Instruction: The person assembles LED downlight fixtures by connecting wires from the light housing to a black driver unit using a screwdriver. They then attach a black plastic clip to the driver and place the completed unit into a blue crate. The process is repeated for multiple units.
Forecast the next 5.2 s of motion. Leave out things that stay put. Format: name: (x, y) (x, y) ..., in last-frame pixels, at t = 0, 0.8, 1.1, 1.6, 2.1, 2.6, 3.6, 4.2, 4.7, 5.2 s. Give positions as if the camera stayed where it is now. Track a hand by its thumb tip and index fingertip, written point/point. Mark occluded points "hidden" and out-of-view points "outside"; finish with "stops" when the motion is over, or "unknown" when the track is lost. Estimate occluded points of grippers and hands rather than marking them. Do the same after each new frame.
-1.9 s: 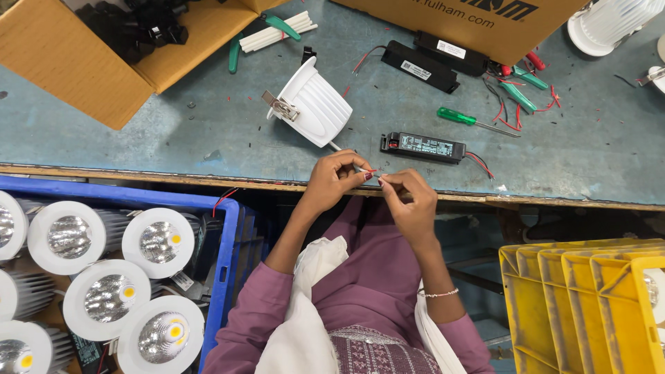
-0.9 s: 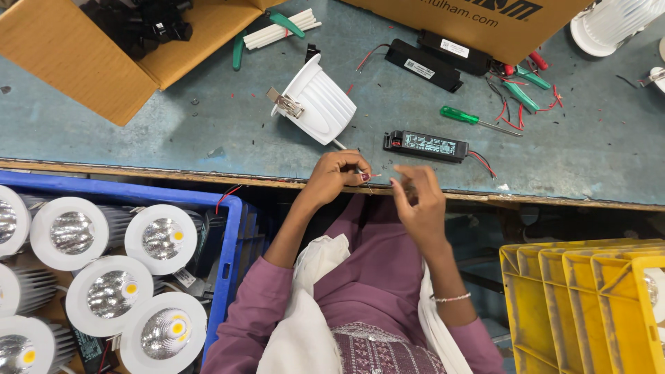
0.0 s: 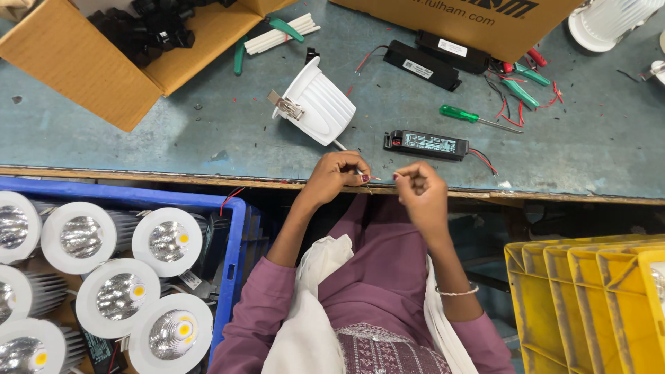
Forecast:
black LED driver with printed label: (428, 144) (428, 144) (428, 144) (428, 144) (428, 144) (428, 144) (428, 144) (428, 144) (428, 144) (407, 146)
green-handled screwdriver: (474, 117) (474, 117) (474, 117) (474, 117) (474, 117) (474, 117) (474, 117) (474, 117) (473, 116) (409, 138)
left hand: (364, 184)/(365, 178) (323, 181)/(327, 179) (326, 182)/(328, 180) (326, 181)/(328, 180) (327, 182)/(329, 180) (331, 182)/(332, 179) (349, 171)/(347, 167) (365, 169)/(368, 160) (368, 155)/(369, 151) (365, 151)/(365, 149)
right hand: (397, 179)/(397, 177) (357, 192)/(358, 189) (348, 187)/(347, 193) (360, 192)/(360, 184) (359, 194)/(361, 188) (355, 185)/(356, 192) (374, 181)/(372, 173) (384, 170)/(383, 171) (453, 116)/(457, 105) (400, 142)/(409, 133)

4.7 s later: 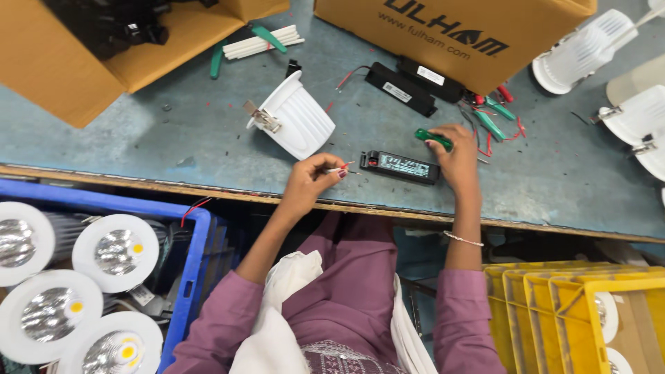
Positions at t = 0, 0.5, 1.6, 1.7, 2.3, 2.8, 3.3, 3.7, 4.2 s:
black LED driver with printed label: (401, 166) (382, 169) (380, 173) (378, 173) (374, 172) (376, 172) stops
green-handled screwdriver: (446, 143) (384, 160) (450, 175) (447, 173) (429, 169) (436, 167) (435, 167) (435, 167) (451, 175)
right hand: (427, 141)/(431, 132) (375, 163)/(384, 155) (474, 153)/(440, 193) (469, 152)/(437, 192) (442, 147)/(427, 182) (446, 146)/(433, 180) (444, 145)/(432, 179) (445, 145)/(432, 179) (462, 155)/(442, 190)

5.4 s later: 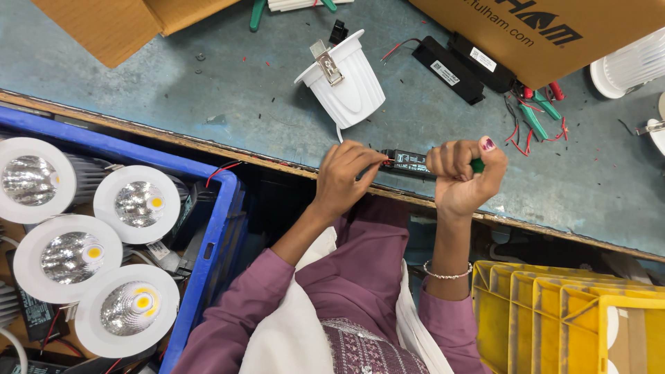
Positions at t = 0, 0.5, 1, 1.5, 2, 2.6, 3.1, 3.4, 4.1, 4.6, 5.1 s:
green-handled screwdriver: (478, 164) (479, 166) (478, 167) (480, 171) (481, 171) (479, 171) (480, 181) (475, 181) (465, 175) (471, 179) (471, 176)
right hand: (491, 144)/(472, 178) (492, 146)/(473, 178) (492, 147)/(471, 180) (495, 151)/(474, 183) (495, 153)/(474, 182) (491, 154)/(472, 184) (495, 165)/(474, 190) (482, 167)/(469, 191) (472, 160)/(460, 185) (479, 164)/(467, 189) (480, 160)/(467, 186)

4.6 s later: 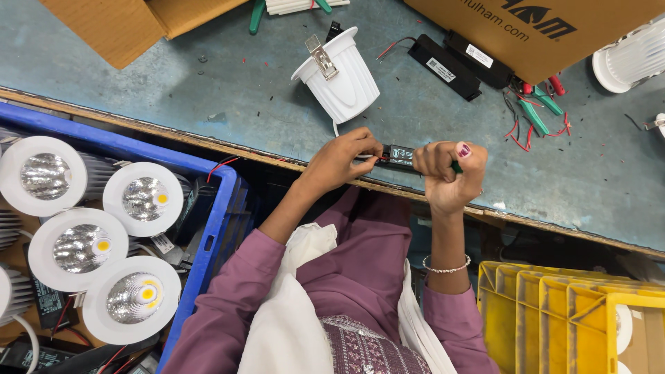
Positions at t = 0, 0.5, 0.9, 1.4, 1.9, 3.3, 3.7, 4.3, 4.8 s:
green-handled screwdriver: (457, 166) (457, 163) (457, 160) (493, 146) (462, 139) (477, 138) stops
handful of black plastic clips: hidden hidden hidden hidden hidden hidden (282, 30) (280, 45) (280, 45)
right hand: (464, 150)/(456, 177) (466, 147)/(456, 175) (466, 145)/(456, 173) (480, 128)/(479, 150) (432, 124)/(442, 124) (409, 133)/(413, 141) (409, 134)/(413, 142) (409, 135)/(413, 141) (412, 184)/(400, 162)

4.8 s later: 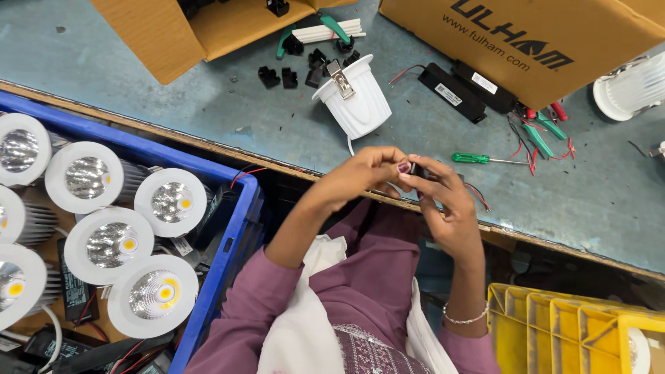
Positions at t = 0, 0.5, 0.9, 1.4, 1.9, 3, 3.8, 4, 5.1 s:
white LED downlight housing: (353, 98) (353, 98) (353, 98) (353, 98) (353, 98) (353, 98) (365, 91) (372, 72) outside
black LED driver with printed label: (428, 176) (416, 173) (416, 172) (414, 170) (412, 169) (423, 178) (429, 163) (431, 150) (175, 334)
black plastic clip: (415, 167) (422, 165) (408, 167) (406, 166) (391, 164) (390, 166) (411, 157) (414, 143) (131, 351)
left hand: (404, 166)/(408, 171) (381, 174)/(380, 164) (380, 169)/(380, 165) (378, 171)/(376, 164) (376, 174)/(374, 165) (404, 180)/(392, 163) (379, 121)/(323, 100) (388, 74)/(327, 51) outside
right hand: (422, 195)/(411, 173) (420, 181)/(425, 153) (414, 179)/(419, 156) (409, 180)/(415, 156) (392, 178)/(396, 154) (397, 186)/(404, 164) (424, 171)/(439, 158) (431, 166)/(446, 156) (200, 346)/(177, 317)

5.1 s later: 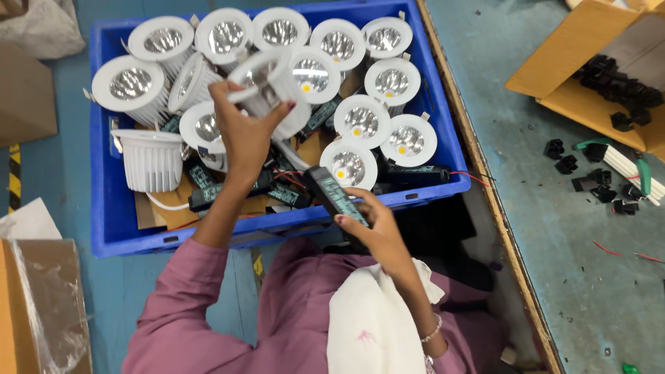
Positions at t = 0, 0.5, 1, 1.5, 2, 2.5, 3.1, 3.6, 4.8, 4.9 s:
white LED downlight housing: (268, 93) (281, 103) (310, 121) (305, 122) (305, 122) hidden hidden hidden hidden hidden
black LED driver with printed label: (337, 198) (334, 186) (315, 187) (286, 195) hidden hidden hidden hidden hidden hidden
black plastic clip: (316, 177) (318, 162) (311, 162) hidden hidden hidden hidden hidden hidden hidden
white LED downlight housing: outside outside outside outside outside outside outside (594, 359) (552, 199) (560, 195)
left hand: (295, 104)/(241, 86) (296, 117)/(255, 110) (314, 152)/(288, 126) (256, 180)/(258, 142) (447, 230)/(452, 228) (562, 312)/(580, 307) (551, 311)/(563, 309) (584, 343)/(626, 285) (586, 189)/(591, 172) (571, 209)/(595, 198)
right hand: (341, 221)/(344, 192) (333, 205)/(338, 177) (312, 226)/(320, 178) (292, 234)/(296, 195) (525, 286)/(523, 273) outside outside outside (542, 301)/(540, 298) (541, 297)/(540, 295)

